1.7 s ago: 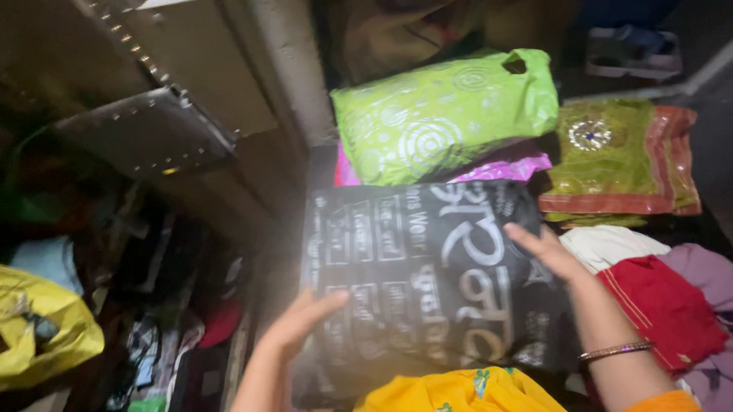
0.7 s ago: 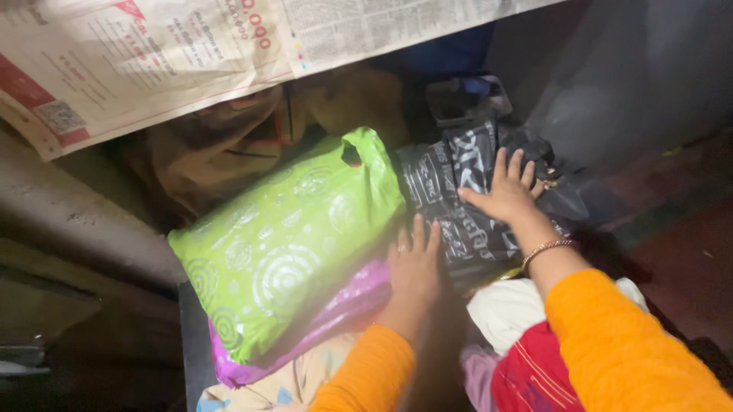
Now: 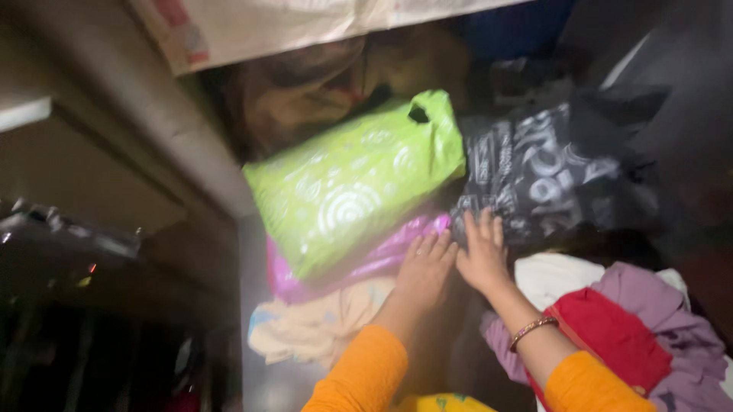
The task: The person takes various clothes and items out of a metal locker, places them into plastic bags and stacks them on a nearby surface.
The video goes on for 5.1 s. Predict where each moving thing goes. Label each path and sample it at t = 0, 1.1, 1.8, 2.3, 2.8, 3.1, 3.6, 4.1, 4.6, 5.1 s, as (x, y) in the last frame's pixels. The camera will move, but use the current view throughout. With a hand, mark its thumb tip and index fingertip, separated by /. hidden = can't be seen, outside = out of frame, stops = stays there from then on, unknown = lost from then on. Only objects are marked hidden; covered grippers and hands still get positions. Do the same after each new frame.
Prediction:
cream patterned cloth: (321, 323) (378, 367) (697, 301) (587, 329) stops
left hand: (441, 281)/(454, 244) (406, 386)/(383, 325) (644, 324)/(629, 280) (549, 368)/(561, 314) (454, 375)/(439, 322) (329, 392)/(300, 354) outside outside outside outside
right hand: (460, 252)/(473, 212) (409, 364)/(401, 337) outside (632, 398)/(634, 329) (481, 402)/(481, 334) outside/(336, 367) outside outside outside outside

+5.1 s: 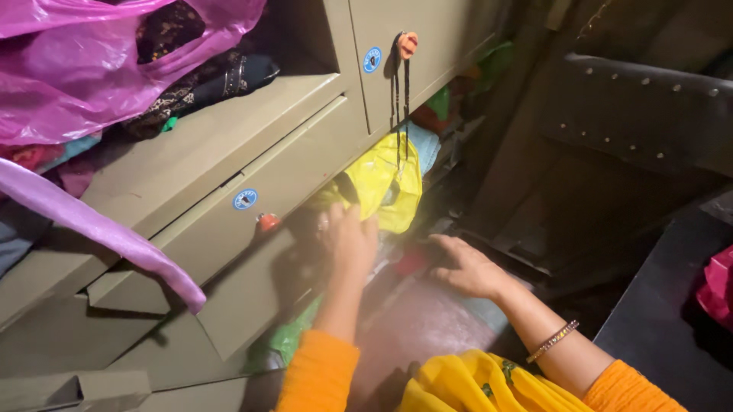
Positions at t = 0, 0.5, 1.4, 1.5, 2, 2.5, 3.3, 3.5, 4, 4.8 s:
yellow plastic bag: (378, 183) (382, 237) (558, 323) (586, 338) outside hidden outside outside outside outside
left hand: (375, 218)/(359, 208) (384, 219)/(388, 205) (506, 301)/(504, 254) (533, 322)/(531, 260) outside outside outside/(673, 398) outside/(691, 407) outside (679, 385)/(664, 385)
right hand: (434, 275)/(428, 237) (419, 268)/(439, 236) (625, 274)/(598, 257) (649, 284)/(623, 267) outside unknown

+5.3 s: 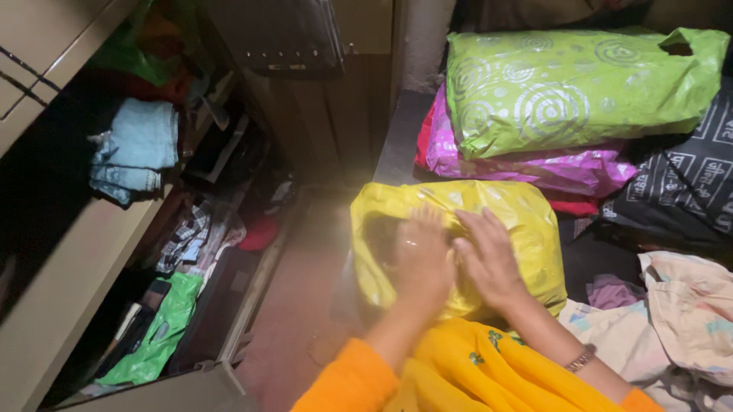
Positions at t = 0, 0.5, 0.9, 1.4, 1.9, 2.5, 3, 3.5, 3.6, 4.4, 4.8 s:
yellow plastic bag: (460, 243) (451, 249) (471, 244) (469, 250) (465, 258) (621, 274) outside outside outside (608, 236) hidden
left hand: (453, 249)/(439, 211) (424, 264)/(398, 226) (466, 249)/(446, 200) (441, 264)/(435, 239) (398, 249)/(375, 239) (521, 244)/(519, 218) (635, 248)/(614, 244) (666, 260)/(640, 229) (672, 261)/(641, 220) (350, 192)/(333, 178) (210, 247)/(196, 241)
right hand: (456, 248)/(459, 218) (474, 248)/(483, 214) (436, 273)/(435, 242) (491, 252)/(523, 215) (543, 253)/(530, 248) (730, 292)/(707, 278) outside outside outside (405, 202)/(402, 158) (275, 228)/(256, 195)

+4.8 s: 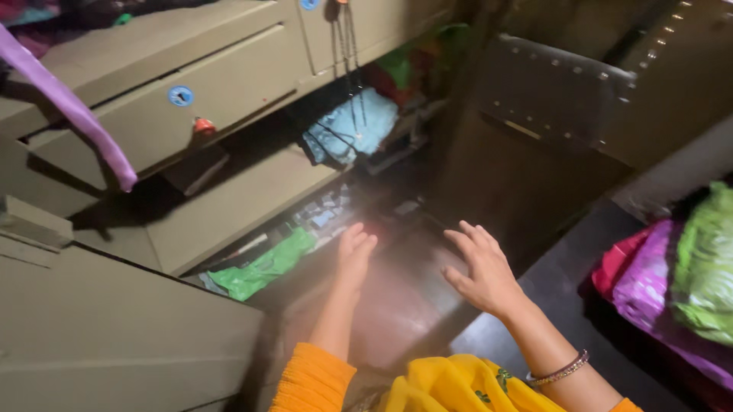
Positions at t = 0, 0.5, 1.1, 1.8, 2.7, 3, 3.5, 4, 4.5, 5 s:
black beaded necklace: (348, 63) (348, 63) (348, 63) (348, 63) outside (373, 13) (431, 96) (515, 153) (611, 224) outside
left hand: (372, 241)/(360, 226) (341, 190)/(331, 183) (328, 156)/(316, 151) (341, 143)/(329, 135) outside outside (418, 56)/(410, 52) (518, 125)/(511, 135) (647, 200)/(640, 206) outside
right hand: (446, 272)/(449, 233) (401, 227)/(406, 194) (392, 198)/(401, 168) (364, 138)/(372, 111) (357, 52)/(354, 45) (369, 95)/(348, 120) (458, 88)/(459, 100) (514, 179)/(508, 172) (610, 215)/(578, 204) outside

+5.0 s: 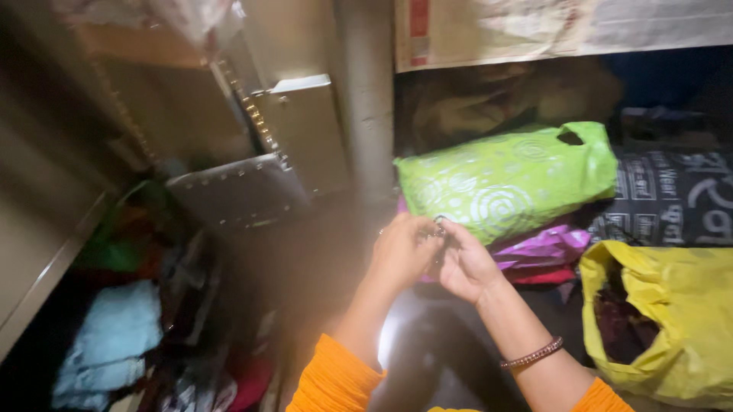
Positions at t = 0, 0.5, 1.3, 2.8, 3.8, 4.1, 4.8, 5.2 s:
black beaded necklace: (441, 238) (493, 231) (441, 309) hidden hidden hidden hidden hidden
stack of folded clothes with a blue one on top: (111, 341) (111, 341) (111, 341) (114, 348) (146, 403) outside outside (152, 401)
left hand: (439, 243)/(435, 232) (476, 230)/(478, 218) (442, 321)/(430, 302) (67, 381)/(66, 395) outside outside outside outside/(140, 406)
right hand: (445, 220)/(424, 223) (492, 228)/(477, 218) (444, 325)/(444, 318) (101, 328)/(127, 279) (175, 392)/(180, 394) (172, 316)/(182, 298) (85, 362)/(98, 336) (138, 367)/(131, 342)

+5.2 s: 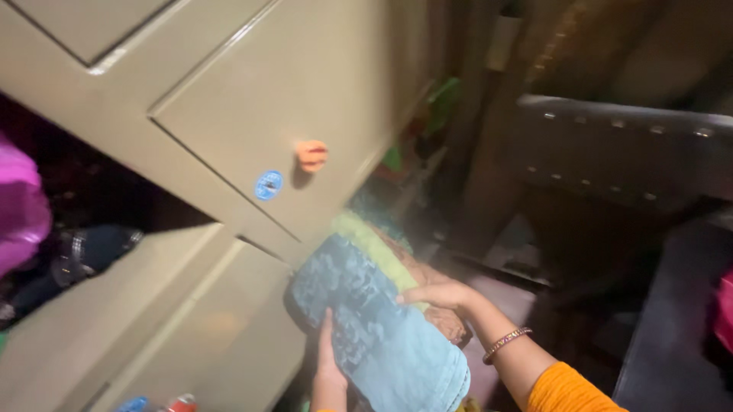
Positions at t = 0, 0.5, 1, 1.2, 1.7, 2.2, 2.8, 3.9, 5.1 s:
stack of folded clothes with a blue one on top: (378, 320) (539, 398) outside outside outside outside outside stops
left hand: (329, 308)/(353, 303) (507, 376)/(514, 366) outside outside outside outside outside (515, 371)/(473, 323) (418, 193)/(402, 199)
right hand: (399, 302)/(385, 260) outside/(647, 391) outside outside outside outside outside (557, 387)/(556, 321) (452, 270)/(466, 233)

